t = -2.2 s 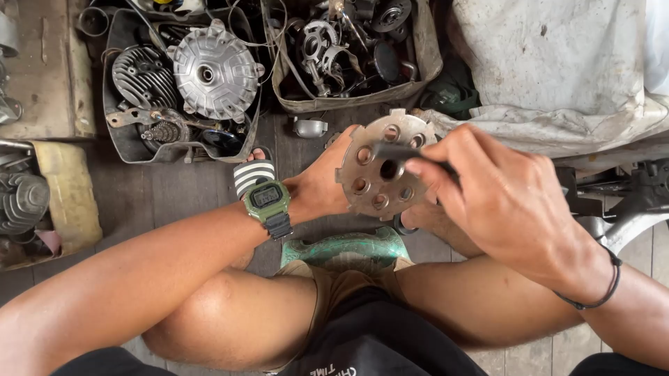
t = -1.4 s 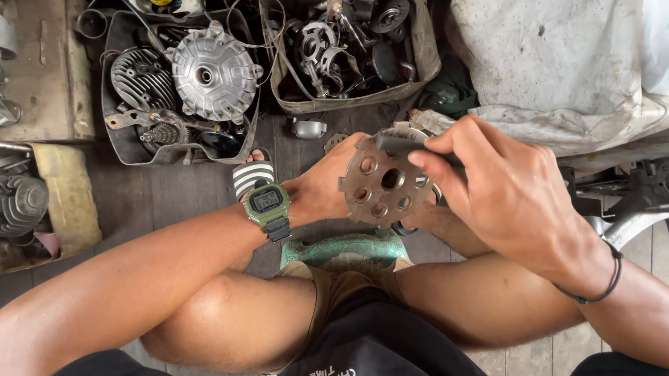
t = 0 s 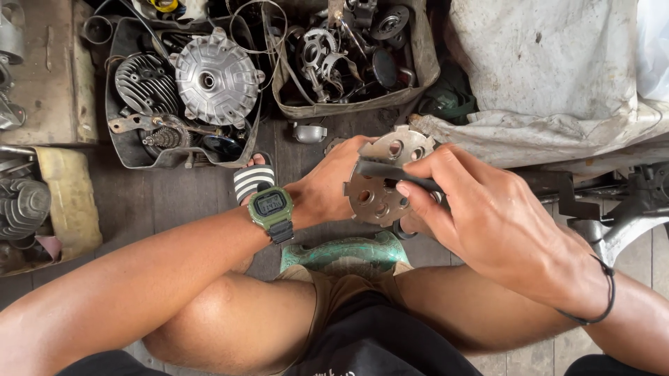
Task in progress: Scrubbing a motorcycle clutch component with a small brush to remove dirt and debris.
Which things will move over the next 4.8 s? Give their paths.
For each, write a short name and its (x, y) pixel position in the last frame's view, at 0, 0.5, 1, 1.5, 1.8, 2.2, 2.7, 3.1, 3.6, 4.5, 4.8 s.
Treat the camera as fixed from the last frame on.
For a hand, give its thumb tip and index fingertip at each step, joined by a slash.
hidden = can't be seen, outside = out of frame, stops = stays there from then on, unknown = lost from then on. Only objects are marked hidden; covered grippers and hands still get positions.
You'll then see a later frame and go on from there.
round perforated metal clutch plate: (393, 179) (393, 166) (390, 166) (387, 167) (388, 165) (392, 169) (392, 170) (391, 172) (393, 176) stops
small black brush: (394, 173) (386, 171) (383, 169) (393, 153) (398, 144) (376, 179) (381, 171) (376, 174) (371, 187) (369, 190) (369, 200)
left hand: (392, 188)/(381, 180) (388, 180)/(386, 169) (380, 186)/(398, 179) (389, 172)/(382, 172) (389, 173)/(374, 173) (387, 196)/(388, 144) (383, 199)/(385, 145) (384, 193)/(386, 165) (384, 201)/(385, 171) (382, 210)/(385, 166) (383, 205)/(387, 163)
right hand: (410, 196)/(419, 174) (410, 189)/(406, 175) (405, 195)/(405, 171) (411, 177)/(419, 165) (409, 179)/(417, 162) (399, 198)/(394, 184) (401, 194)/(405, 178) (399, 196)/(399, 174) (395, 204)/(388, 185) (392, 201)/(390, 187) (393, 208)/(395, 198)

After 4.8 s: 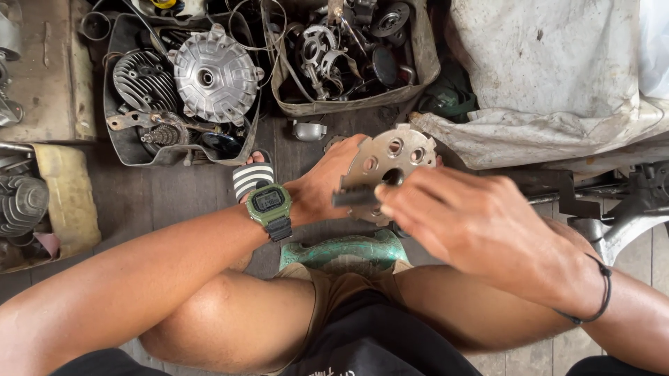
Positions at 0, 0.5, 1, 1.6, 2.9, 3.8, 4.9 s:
round perforated metal clutch plate: (392, 176) (387, 168) (385, 158) (380, 148) (383, 154) (371, 135) (364, 148)
small black brush: (369, 197) (371, 192) (385, 167) (396, 158) (398, 168) (405, 153) (423, 141)
left hand: (383, 203)/(387, 161) (388, 194)/(392, 160) (362, 119)/(400, 136) (350, 115)/(401, 135) (372, 149)/(389, 137) (340, 103)/(393, 118) (345, 103)/(394, 115)
right hand: (393, 205)/(395, 196) (396, 202)/(397, 187) (404, 195)/(400, 174) (411, 188)/(412, 170) (420, 186)/(423, 170) (420, 183)/(424, 168) (437, 171)/(448, 155)

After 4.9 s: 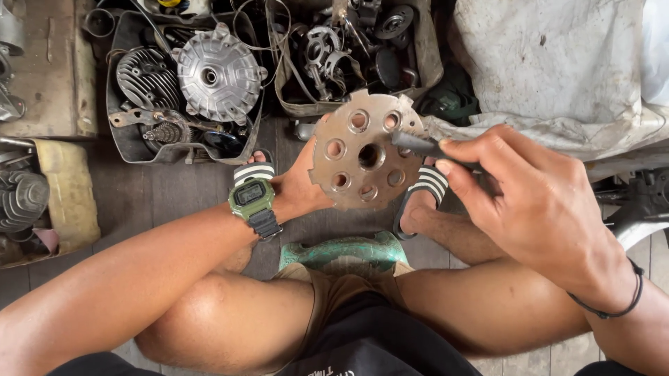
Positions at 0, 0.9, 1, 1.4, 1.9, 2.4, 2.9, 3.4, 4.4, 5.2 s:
small black brush: (429, 147) (426, 153) (434, 141) (427, 156) (426, 156) (426, 156) (430, 142) (428, 143) (419, 158) (396, 187)
left hand: (351, 107)/(399, 121) (351, 113)/(391, 125) (352, 116)/(389, 127) (368, 111)/(400, 129) (363, 108)/(397, 127) (357, 114)/(394, 128) (372, 127)/(401, 136) (377, 123)/(408, 135) (371, 120)/(403, 132) (370, 118)/(404, 131)
right hand: (442, 177)/(453, 162) (446, 169)/(459, 161) (447, 166)/(462, 156) (448, 173)/(458, 163) (445, 173)/(456, 162) (444, 173)/(457, 162) (449, 161)/(460, 151) (446, 164)/(455, 153) (433, 182)/(441, 172) (421, 199)/(423, 187)

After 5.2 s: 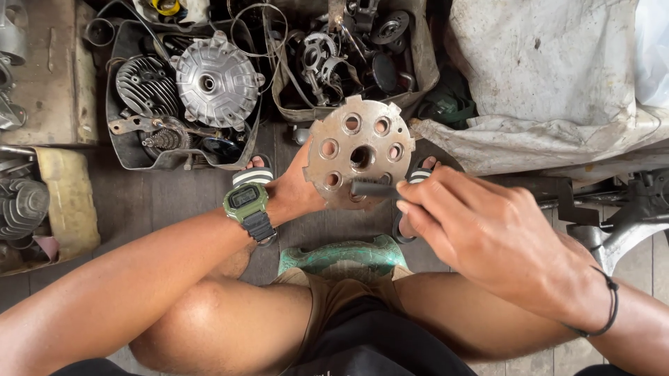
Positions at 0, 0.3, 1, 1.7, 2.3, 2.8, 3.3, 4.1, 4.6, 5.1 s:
round perforated metal clutch plate: (360, 155) (360, 151) (359, 148) (360, 146) (363, 155) (370, 161) (375, 182) (379, 190) stops
small black brush: (387, 191) (387, 190) (390, 184) (389, 187) (389, 183) (385, 185) (375, 202) (391, 177) (372, 210) (389, 181)
left hand: (361, 122)/(395, 135) (361, 122)/(394, 134) (358, 120)/(393, 132) (356, 120)/(393, 132) (355, 121)/(394, 133) (356, 127)/(382, 145) (378, 193)/(369, 182) (377, 205)/(383, 182) (378, 211)/(375, 189) (372, 214)/(370, 190)
right hand: (411, 203)/(413, 191) (408, 205)/(413, 189) (409, 202)/(414, 189) (406, 202)/(411, 188) (404, 198)/(414, 185) (398, 201)/(407, 188) (392, 212)/(397, 200) (399, 201)/(411, 189) (389, 216)/(396, 209) (399, 198)/(409, 189)

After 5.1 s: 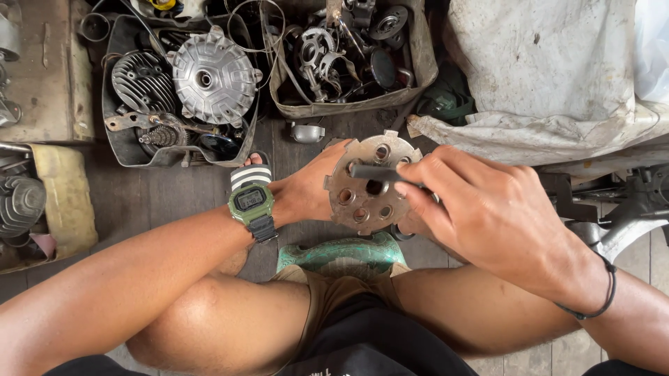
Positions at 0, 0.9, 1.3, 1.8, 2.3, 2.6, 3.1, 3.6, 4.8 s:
small black brush: (388, 174) (375, 192) (387, 174) (383, 186) (382, 186) (376, 195) (392, 173) (384, 184) (390, 174)
left hand: (371, 209)/(368, 184) (376, 206)/(376, 181) (371, 207)/(370, 186) (377, 199)/(363, 187) (380, 202)/(388, 173) (379, 207)/(377, 180) (379, 197)/(379, 181) (373, 198)/(382, 172) (383, 194)/(393, 176)

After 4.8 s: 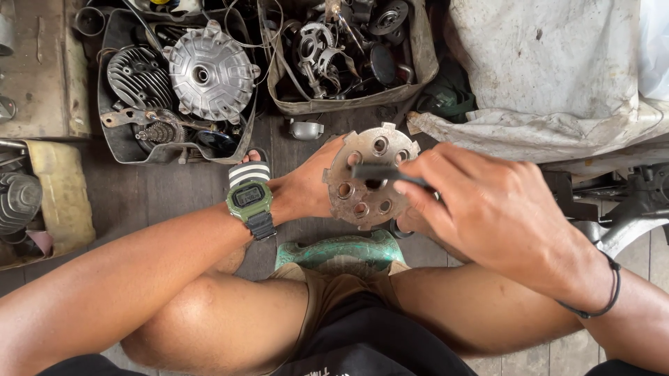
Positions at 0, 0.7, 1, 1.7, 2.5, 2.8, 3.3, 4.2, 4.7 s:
small black brush: (389, 173) (382, 185) (380, 189) (388, 183) (387, 182) (381, 194) (383, 190) (387, 189) (390, 189)
left hand: (382, 194)/(393, 175) (379, 194)/(384, 171) (375, 201)/(381, 173) (371, 198)/(374, 177) (383, 196)/(392, 170) (383, 196)/(382, 176) (383, 200)/(387, 174) (384, 204)/(393, 171) (374, 203)/(371, 178)
right hand: (400, 192)/(414, 180) (400, 195)/(412, 184) (397, 200)/(410, 188) (405, 193)/(412, 177) (398, 197)/(407, 182) (391, 204)/(407, 195) (396, 203)/(407, 189) (400, 200)/(412, 186) (405, 200)/(420, 190)

